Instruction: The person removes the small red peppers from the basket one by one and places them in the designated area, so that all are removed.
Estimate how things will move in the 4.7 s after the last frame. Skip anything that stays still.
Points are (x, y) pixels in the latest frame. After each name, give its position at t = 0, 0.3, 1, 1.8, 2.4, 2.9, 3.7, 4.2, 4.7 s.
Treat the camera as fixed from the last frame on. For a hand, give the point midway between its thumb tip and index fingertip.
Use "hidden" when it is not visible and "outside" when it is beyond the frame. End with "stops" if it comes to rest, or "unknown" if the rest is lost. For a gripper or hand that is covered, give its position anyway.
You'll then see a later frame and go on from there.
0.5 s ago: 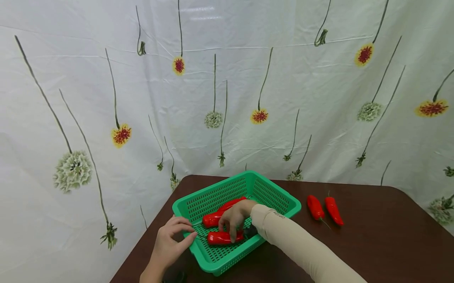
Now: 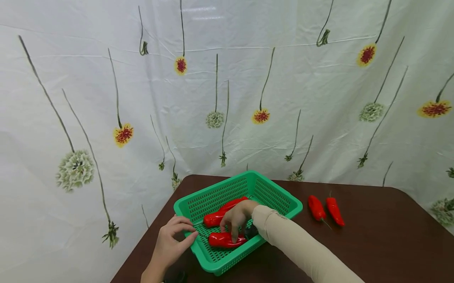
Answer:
long red pepper: (226, 241) (224, 240) (221, 231) (220, 207) (221, 193) (232, 190) (258, 184) (283, 185) (302, 185)
right hand: (220, 238) (218, 237) (214, 230) (210, 203) (213, 189) (225, 185) (252, 179) (276, 180) (295, 180)

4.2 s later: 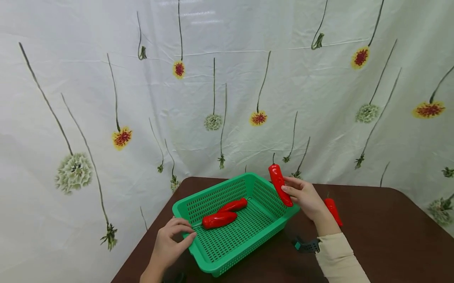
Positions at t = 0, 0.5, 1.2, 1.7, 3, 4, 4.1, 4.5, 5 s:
long red pepper: (280, 186) (300, 186) (329, 183) (335, 191) (345, 208) (342, 210) stops
right hand: (274, 181) (292, 181) (320, 179) (329, 190) (340, 208) (341, 213) (340, 213) (340, 212) (341, 204)

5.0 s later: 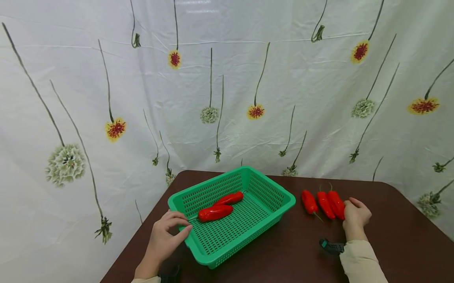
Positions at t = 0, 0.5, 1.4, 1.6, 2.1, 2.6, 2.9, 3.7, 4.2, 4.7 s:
right hand: (335, 198) (324, 182) (297, 174) (291, 174) (270, 174) (242, 182) (234, 186) (221, 191) (218, 192) (214, 197)

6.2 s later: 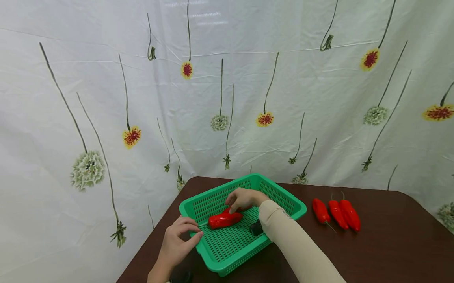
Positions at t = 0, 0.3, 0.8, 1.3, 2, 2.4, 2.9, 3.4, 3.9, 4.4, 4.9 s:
plump red pepper: (225, 220) (225, 220) (225, 220) (226, 221) (226, 223) (226, 225) (226, 227) (225, 230) (224, 227) (220, 220) (215, 209)
right hand: (218, 209) (218, 212) (220, 213) (221, 216) (223, 222) (224, 224) (225, 227) (224, 229) (224, 226) (219, 223) (213, 212)

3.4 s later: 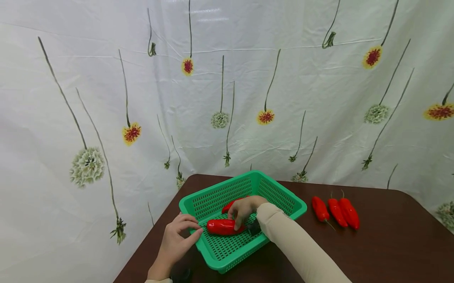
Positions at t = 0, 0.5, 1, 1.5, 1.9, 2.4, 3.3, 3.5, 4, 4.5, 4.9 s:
plump red pepper: (225, 227) (223, 224) (220, 218) (215, 206) (213, 198) (215, 187) (218, 178) (221, 177) (227, 178) (237, 181) (243, 183)
right hand: (224, 226) (223, 224) (219, 221) (212, 210) (210, 202) (212, 191) (214, 180) (218, 179) (224, 179) (234, 182) (239, 184)

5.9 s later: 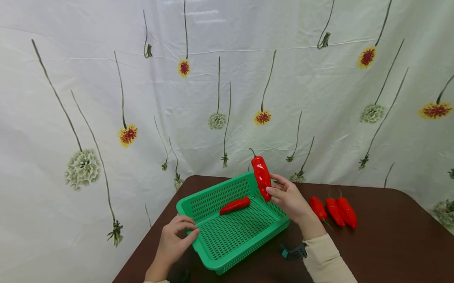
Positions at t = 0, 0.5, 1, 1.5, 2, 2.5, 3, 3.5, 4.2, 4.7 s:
plump red pepper: (262, 178) (289, 172) (302, 173) (314, 176) (328, 180) (340, 184) (354, 192) (369, 199) (369, 206) (363, 210)
right hand: (258, 180) (284, 173) (297, 173) (306, 177) (318, 182) (332, 187) (347, 196) (360, 202) (362, 209) (362, 212)

